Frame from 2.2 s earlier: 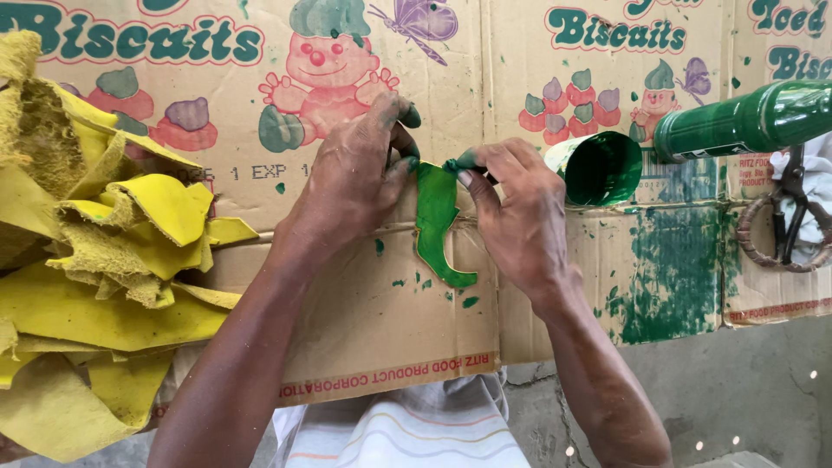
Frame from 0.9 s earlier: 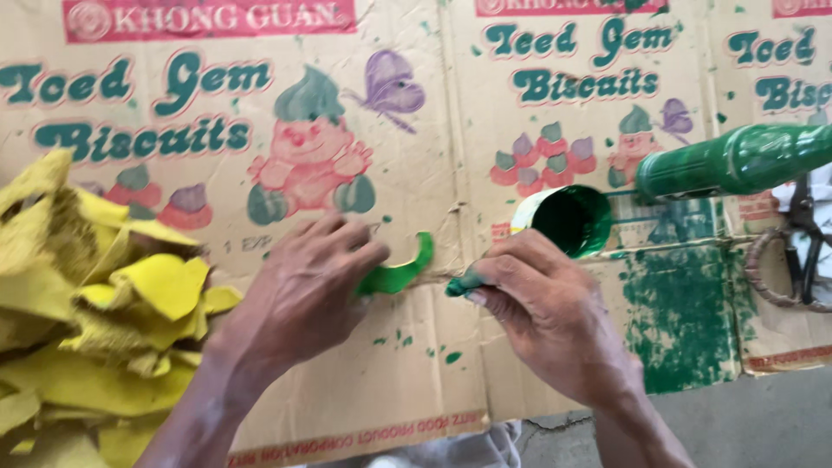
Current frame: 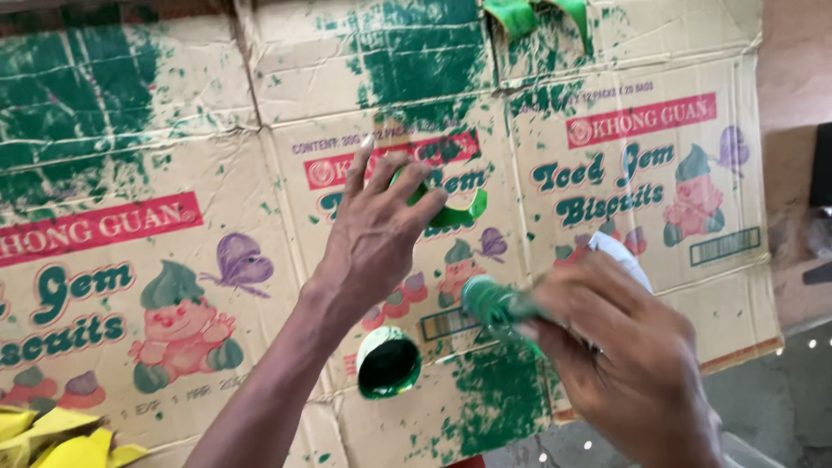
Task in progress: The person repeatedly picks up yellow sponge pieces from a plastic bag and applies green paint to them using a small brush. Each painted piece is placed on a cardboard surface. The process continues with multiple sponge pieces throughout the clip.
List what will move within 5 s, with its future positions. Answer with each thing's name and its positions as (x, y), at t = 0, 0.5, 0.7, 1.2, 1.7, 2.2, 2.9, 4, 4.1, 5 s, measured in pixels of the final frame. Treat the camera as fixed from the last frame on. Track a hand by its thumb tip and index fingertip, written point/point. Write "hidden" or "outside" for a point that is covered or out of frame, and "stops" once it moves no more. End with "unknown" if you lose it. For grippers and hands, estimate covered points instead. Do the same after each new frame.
curved green-painted sponge piece: (449, 214) (466, 89) (460, 74) (454, 32) hidden hidden hidden hidden hidden hidden
long sponge strip with a rounded end: (81, 451) (81, 451) (81, 451) (81, 451) (81, 451) (81, 451) (95, 454) (289, 467) outside (301, 433)
small green paint dauber: (517, 307) (490, 159) (490, 156) (523, 207) (377, 361) outside outside outside outside outside
left hand: (407, 223)/(439, 198) (449, 89)/(469, 82) (446, 65)/(464, 59) (403, 126)/(435, 102) (299, 327)/(316, 297) outside outside outside outside outside/(253, 432)
right hand: (517, 322)/(529, 301) (501, 168)/(502, 153) (504, 162)/(504, 148) (536, 212)/(544, 191) (402, 369)/(405, 342) outside outside outside outside outside

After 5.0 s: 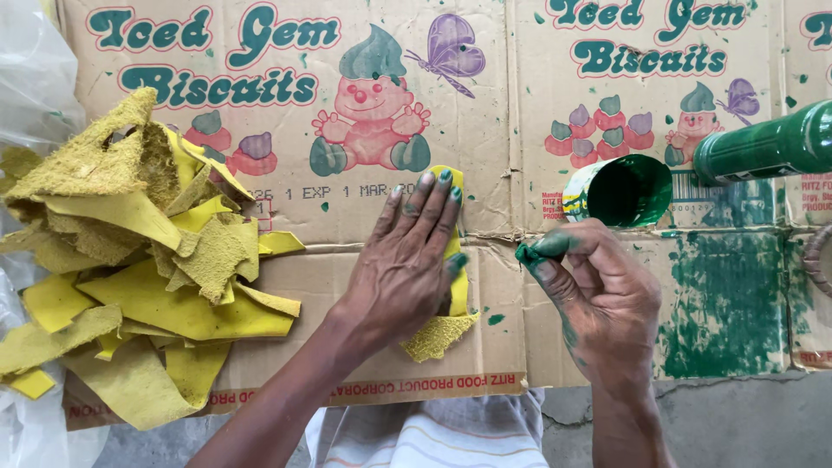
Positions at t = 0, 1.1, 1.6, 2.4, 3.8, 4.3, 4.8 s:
long sponge strip with a rounded end: (456, 266) (451, 244) (443, 239) (448, 243) (443, 244) (455, 226) (452, 219)
small green paint dauber: (528, 255) (467, 217) (475, 201) (546, 187) (477, 164) (477, 172) (483, 159)
left hand: (464, 247)/(459, 177) (396, 324)/(401, 308) (427, 327)/(437, 264) (509, 142)/(486, 76) (434, 425)/(454, 380) (451, 301)/(461, 243) (442, 301)/(451, 242)
right hand: (538, 262)/(544, 247) (479, 218)/(474, 207) (489, 201)/(489, 190) (564, 191)/(568, 177) (489, 160)/(488, 152) (489, 168)/(489, 159) (497, 158)/(497, 148)

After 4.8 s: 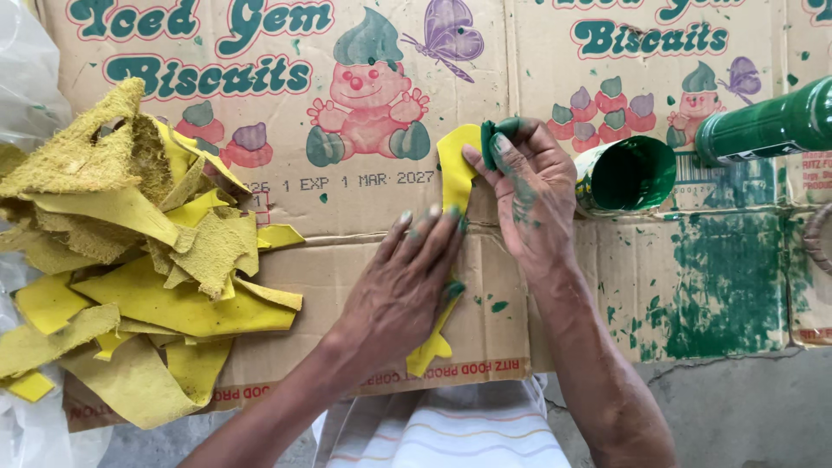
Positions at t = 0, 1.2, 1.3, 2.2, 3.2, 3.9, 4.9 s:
long sponge strip with a rounded end: (455, 208) (435, 211) (438, 211) (463, 192) (460, 189) stops
small green paint dauber: (490, 144) hidden hidden (639, 172) (472, 164) (484, 138) (464, 137)
left hand: (449, 290)/(456, 230) (458, 265)/(484, 205) (468, 266)/(480, 212) (470, 262)/(472, 214) (475, 263)/(465, 204) (468, 270)/(463, 203) (470, 272)/(461, 204)
right hand: (504, 143)/(505, 133) (635, 174)/(632, 164) (635, 174)/(635, 164) (657, 181)/(670, 155) (482, 168)/(482, 153) (489, 151)/(495, 141) (469, 145)/(466, 138)

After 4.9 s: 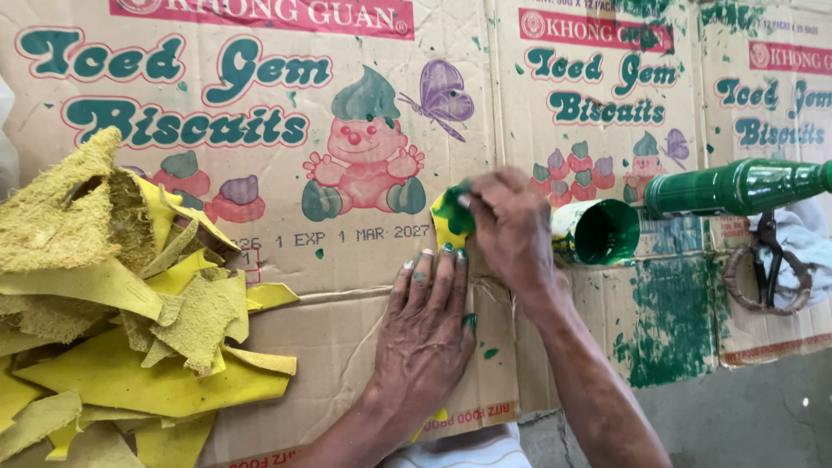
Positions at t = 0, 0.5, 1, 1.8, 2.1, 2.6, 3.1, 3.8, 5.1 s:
long sponge strip with a rounded end: (450, 241) (450, 247) (443, 256) (451, 245) (448, 241) (452, 243) (454, 239) (459, 254) (460, 291)
small green paint dauber: (458, 196) (463, 217) (470, 220) (455, 190) (456, 203) (476, 170) (471, 185) (483, 265) (456, 279)
left hand: (469, 324)/(458, 260) (459, 329)/(449, 272) (451, 336)/(449, 275) (460, 329)/(451, 266) (462, 334)/(450, 266) (463, 337)/(452, 267) (457, 331)/(453, 266) (445, 325)/(454, 268) (429, 324)/(413, 281)
right hand: (463, 204)/(460, 197) (462, 230)/(461, 220) (476, 232)/(473, 220) (462, 196)/(467, 185) (458, 213)/(457, 199) (480, 177)/(483, 164) (475, 201)/(476, 190) (493, 277)/(496, 260) (466, 290)/(461, 273)

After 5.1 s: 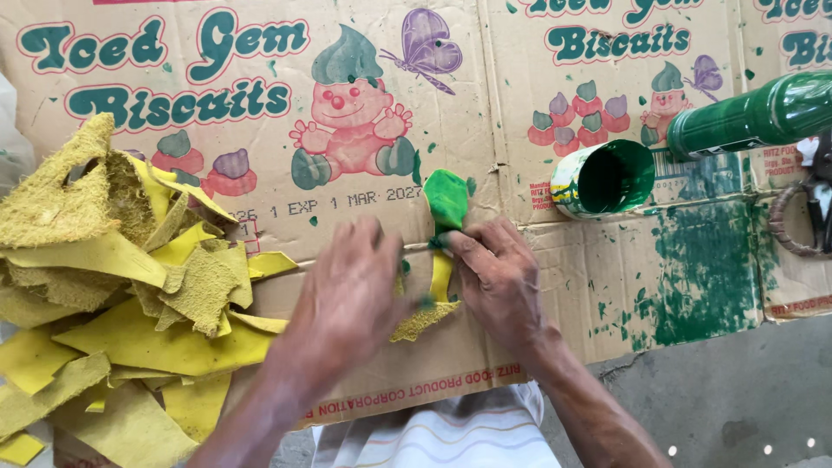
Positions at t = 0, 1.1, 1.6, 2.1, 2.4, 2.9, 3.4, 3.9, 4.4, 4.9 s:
long sponge strip with a rounded end: (443, 254) (426, 233) (433, 227) (433, 243) (436, 249) (432, 236) (402, 175) (395, 172) (399, 176) (403, 201)
small green paint dauber: (439, 241) (415, 158) (423, 167) (425, 217) (430, 237) (433, 207) (416, 194) (406, 188) (394, 146) (415, 210)
left hand: (410, 286)/(392, 244) (418, 303)/(439, 252) (419, 275)/(399, 138) (428, 274)/(416, 151) (423, 280)/(420, 184) (424, 280)/(419, 168) (381, 207)/(393, 109) (390, 216)/(375, 104) (383, 222)/(371, 108) (398, 269)/(396, 198)
right hand: (451, 252)/(442, 234) (423, 162)/(419, 148) (441, 174)/(424, 157) (449, 227)/(433, 209) (457, 244)/(438, 227) (450, 215)/(439, 203) (433, 199)/(415, 185) (415, 187)/(402, 175) (405, 151)/(389, 136) (425, 223)/(415, 208)

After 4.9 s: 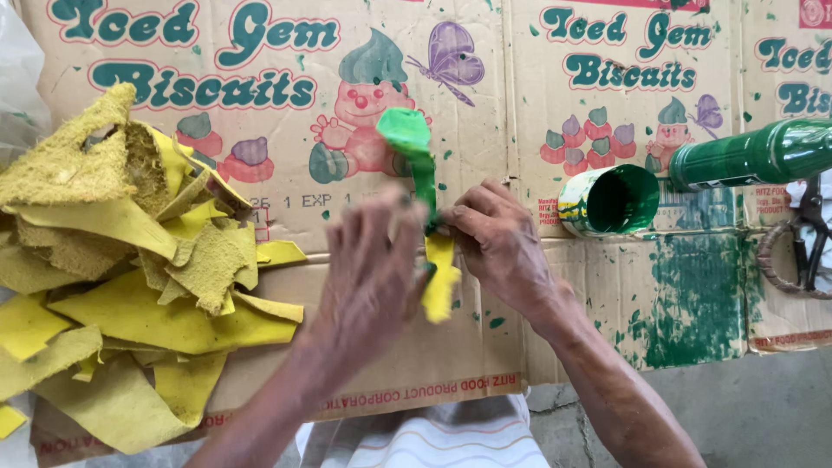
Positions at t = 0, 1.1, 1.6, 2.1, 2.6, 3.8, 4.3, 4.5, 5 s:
long sponge strip with a rounded end: (428, 211) (439, 239) (441, 239) (453, 248) stops
small green paint dauber: (438, 220) (441, 264) (425, 272) (424, 294) (455, 335) (467, 304) (458, 312) (458, 328) (454, 306)
left hand: (416, 276)/(421, 207) (443, 340)/(441, 294) (411, 319)/(410, 302) (400, 312)/(408, 287) (413, 308)/(423, 279) stops
right hand: (447, 233)/(439, 218) (457, 270)/(447, 256) (451, 280)/(439, 264) (447, 297)/(433, 282) (478, 343)/(463, 329) (499, 320)/(479, 303) (465, 318)/(463, 302) (469, 330)/(463, 313) (463, 315)/(458, 297)

